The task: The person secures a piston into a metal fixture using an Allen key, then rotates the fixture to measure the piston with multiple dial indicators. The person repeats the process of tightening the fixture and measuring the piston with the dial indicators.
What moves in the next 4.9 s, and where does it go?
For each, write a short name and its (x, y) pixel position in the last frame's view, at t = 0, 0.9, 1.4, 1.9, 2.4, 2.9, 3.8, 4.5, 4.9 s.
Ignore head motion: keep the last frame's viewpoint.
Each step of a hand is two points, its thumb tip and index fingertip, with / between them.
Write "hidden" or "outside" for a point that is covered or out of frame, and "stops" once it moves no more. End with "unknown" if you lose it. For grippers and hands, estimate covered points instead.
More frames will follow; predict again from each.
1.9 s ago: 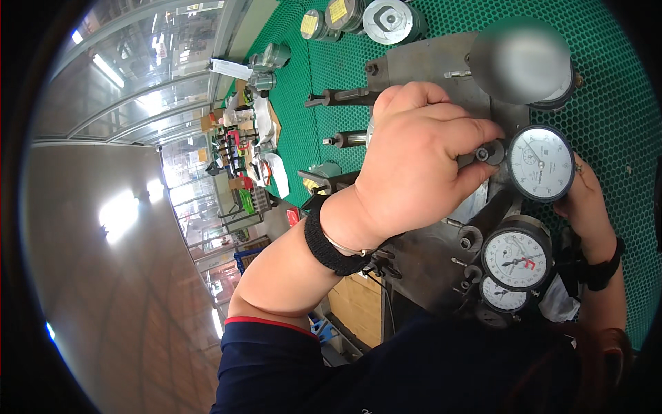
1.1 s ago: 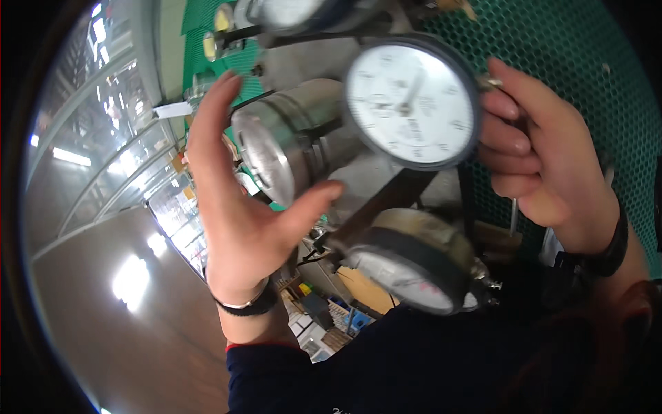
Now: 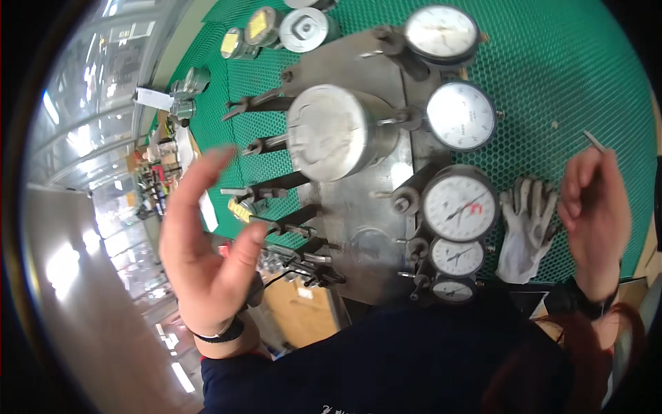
silver grooved piston: (336, 132) (322, 144) (296, 157) stops
silver Allen key: (594, 142) (356, 133) (297, 142) (309, 166) (295, 172) (289, 196) (299, 143) (295, 168) (296, 168)
left hand: (269, 230)/(224, 156) (269, 163)/(282, 154) (289, 145)/(304, 133) (298, 138)/(316, 138) (283, 148)/(300, 135) (282, 144)/(279, 149) (294, 145)/(306, 140) (287, 144)/(300, 147) (287, 144)/(301, 146)
right hand: (605, 144)/(584, 178) (352, 168)/(288, 109) (286, 153)/(245, 114) (264, 156)/(276, 139) (276, 148)/(276, 135) (276, 148)/(275, 138) (280, 147)/(275, 138) stops

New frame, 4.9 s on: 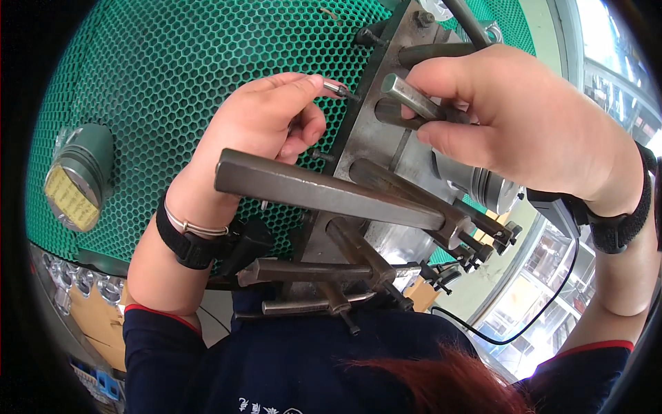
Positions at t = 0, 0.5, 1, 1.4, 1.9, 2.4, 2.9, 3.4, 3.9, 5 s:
silver grooved piston: (478, 182) (478, 182) (478, 182) (478, 182) (478, 182) (479, 164) (479, 165) (480, 172) stops
silver Allen key: (292, 128) (330, 87) (289, 125) (285, 167) (297, 94) (299, 92) (299, 92) (292, 123) (301, 111) (301, 123)
left hand: (319, 78)/(334, 98) (315, 76)/(341, 86) (321, 77)/(338, 94) (330, 76)/(336, 100) (302, 114)/(285, 116) (297, 112)/(286, 113) (297, 109)/(294, 104) (308, 81)/(344, 93) (315, 77)/(353, 92) (315, 82)/(358, 93)
right hand: (442, 128)/(430, 103) (430, 136)/(418, 106) (443, 128)/(430, 101) (441, 129)/(428, 101) (510, 166)/(499, 94) (494, 206)/(515, 123) (493, 206)/(516, 124) (435, 149)/(420, 102) (418, 143)/(403, 111) (423, 142)/(405, 110)

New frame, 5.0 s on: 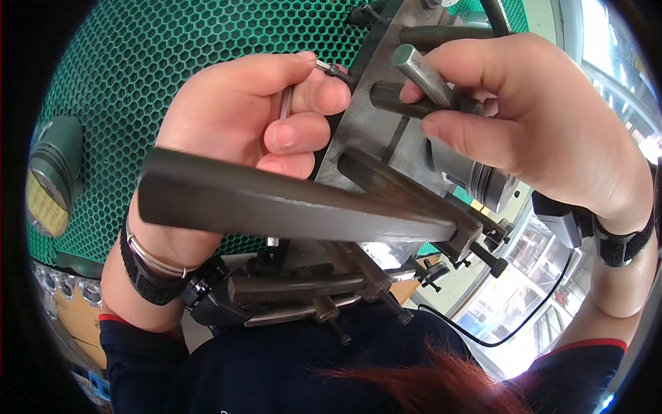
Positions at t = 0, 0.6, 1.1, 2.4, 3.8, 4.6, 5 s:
silver grooved piston: (474, 176) (474, 176) (474, 176) (500, 116) stops
silver Allen key: (286, 107) (290, 72) (287, 68) (338, 2) (299, 50) (296, 53) (319, 11)
left hand: (304, 59)/(355, 73) (291, 87)/(286, 82) (283, 83)/(269, 92) outside/(357, 6) (312, 6)/(355, 13) (322, 2)/(368, 10) (327, 16)/(345, 22)
right hand: (430, 134)/(411, 96) (431, 135)/(413, 94) (499, 169)/(511, 89) (504, 160)/(537, 83) (477, 47)/(460, 24) (472, 53)/(453, 38) (480, 55)/(460, 36)

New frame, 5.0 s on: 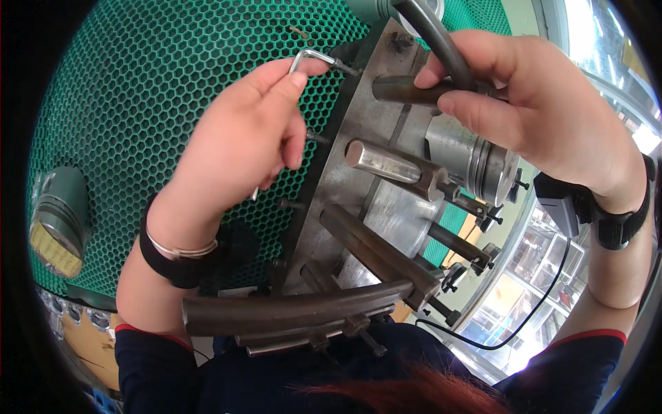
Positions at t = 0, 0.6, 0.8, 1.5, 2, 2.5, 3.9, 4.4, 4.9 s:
silver grooved piston: (473, 161) (473, 154) (473, 152) (476, 156) (476, 156) (476, 156) (476, 156) (488, 166) (471, 154)
silver Allen key: (294, 68) (295, 62) (294, 61) (273, 110) (279, 114) (277, 114) outside (487, 242) (447, 198)
left hand: (301, 76)/(321, 75) (298, 82)/(288, 80) (296, 82)/(287, 80) (292, 59)/(322, 63) (298, 60)/(337, 69) (299, 60)/(338, 67) outside/(511, 413) (481, 218)/(539, 153) (464, 186)/(510, 118)
right hand: (449, 109)/(430, 90) (487, 208)/(515, 116) (487, 202)/(512, 115) (470, 142)/(456, 50) (442, 106)/(425, 85) (443, 108)/(427, 84) (458, 402)/(489, 387) (479, 247)/(479, 243) (444, 203)/(439, 199)

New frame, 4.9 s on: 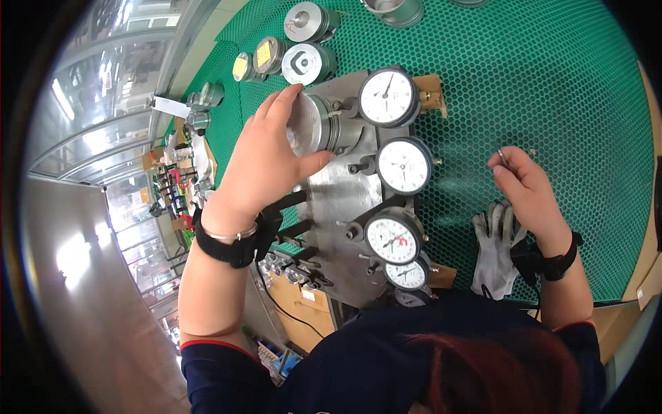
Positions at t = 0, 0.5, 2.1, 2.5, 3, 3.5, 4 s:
silver Allen key: (505, 160) (461, 149) hidden hidden hidden hidden (441, 189)
left hand: (321, 155)/(298, 85) (352, 134)/(353, 99) (365, 130)/(364, 99) (366, 132)/(365, 101) (364, 133)/(364, 104) (345, 139)/(354, 104) (327, 161)/(298, 87)
right hand: (496, 169)/(491, 167) (450, 108)/(441, 131) (445, 113)/(432, 109) (445, 120)/(430, 111) (451, 120)/(435, 117) (443, 103)/(442, 117) (439, 104)/(420, 113)

